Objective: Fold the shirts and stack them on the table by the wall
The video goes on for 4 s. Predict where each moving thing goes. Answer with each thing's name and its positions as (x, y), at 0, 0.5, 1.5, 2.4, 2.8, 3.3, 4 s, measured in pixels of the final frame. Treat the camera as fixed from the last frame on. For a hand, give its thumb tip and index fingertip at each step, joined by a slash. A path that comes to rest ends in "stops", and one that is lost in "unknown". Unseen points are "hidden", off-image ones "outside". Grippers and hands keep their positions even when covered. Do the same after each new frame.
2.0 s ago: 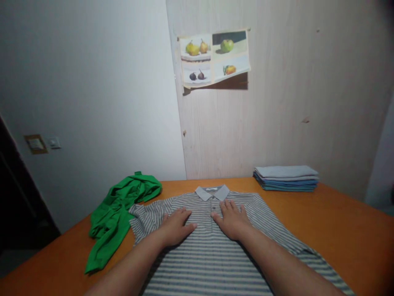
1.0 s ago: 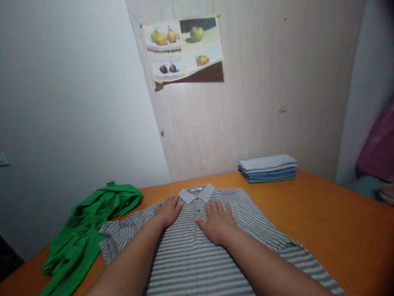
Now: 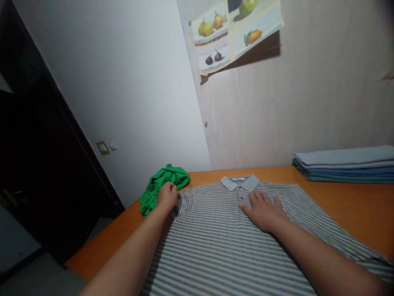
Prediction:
left hand: (175, 187)/(176, 188) (169, 203)/(166, 205) (188, 201)/(188, 206) (190, 191)/(191, 194) (204, 192)/(204, 189) (216, 199)/(211, 191) (212, 216)/(207, 203)

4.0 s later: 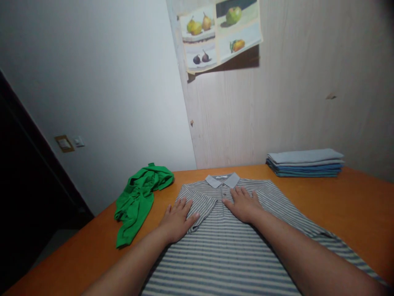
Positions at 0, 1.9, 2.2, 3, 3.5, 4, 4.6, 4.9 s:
gray striped polo shirt: (223, 240) (227, 227) (227, 227) (224, 230) (233, 267) (234, 270) (232, 284) (234, 281)
left hand: (198, 214)/(191, 202) (188, 194)/(189, 188) (194, 187)/(191, 186) (189, 180)/(188, 180) (172, 236)/(175, 233) (199, 229)/(201, 224) (187, 248)/(192, 245) (181, 248)/(184, 246)

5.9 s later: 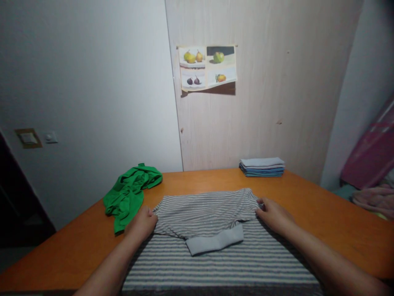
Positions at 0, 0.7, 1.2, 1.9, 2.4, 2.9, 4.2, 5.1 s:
gray striped polo shirt: (212, 238) (215, 237) (215, 235) (210, 226) stops
left hand: (154, 214)/(152, 217) (178, 206)/(174, 199) (182, 203)/(180, 199) (211, 207)/(210, 197) (189, 196)/(187, 197) (176, 195)/(175, 197) (208, 205)/(207, 196) unknown
right hand: (258, 208)/(258, 204) (258, 206)/(255, 200) (257, 193)/(255, 193) (213, 201)/(211, 194) (214, 201)/(214, 193) (208, 206)/(209, 197) (225, 194)/(231, 189) (234, 192)/(246, 188)

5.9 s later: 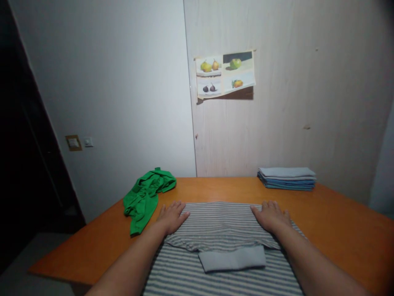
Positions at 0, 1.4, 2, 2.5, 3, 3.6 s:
gray striped polo shirt: (225, 251) (225, 235) (226, 244) (226, 244) (226, 244) (224, 241)
left hand: (190, 213)/(186, 205) (187, 198)/(187, 199) (203, 205)/(200, 198) (202, 218)/(199, 207) (178, 248)/(178, 237) (135, 278)/(121, 273)
right hand: (254, 206)/(265, 204) (263, 198)/(261, 199) (248, 203)/(253, 197) (250, 215)/(252, 207) (303, 277)/(297, 282) outside

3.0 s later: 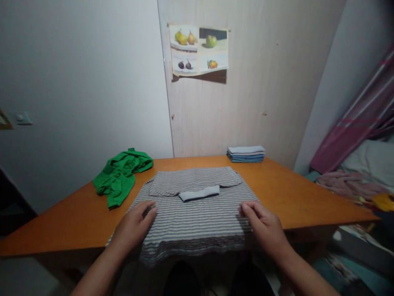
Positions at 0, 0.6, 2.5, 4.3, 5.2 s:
gray striped polo shirt: (197, 209) (197, 206) (197, 198) (196, 193) (197, 192)
left hand: (157, 210)/(157, 204) (119, 236)/(103, 238) (148, 186)/(151, 181) (185, 183)/(187, 186) (190, 188)/(186, 180)
right hand: (243, 207)/(240, 212) (267, 238)/(266, 235) (234, 179)/(234, 177) (213, 185)/(211, 186) (213, 182)/(216, 176)

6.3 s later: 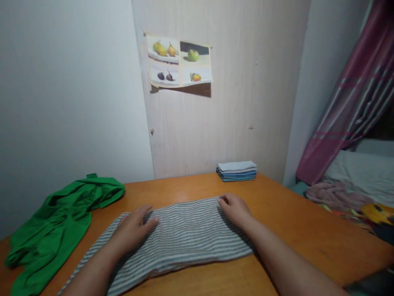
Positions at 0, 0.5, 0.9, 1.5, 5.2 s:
gray striped polo shirt: (185, 235) (183, 234) (182, 234) (179, 233) (181, 253)
right hand: (219, 202)/(219, 202) (233, 208)/(238, 210) (230, 205)/(236, 209) (235, 209)/(239, 209) (229, 209)/(231, 205)

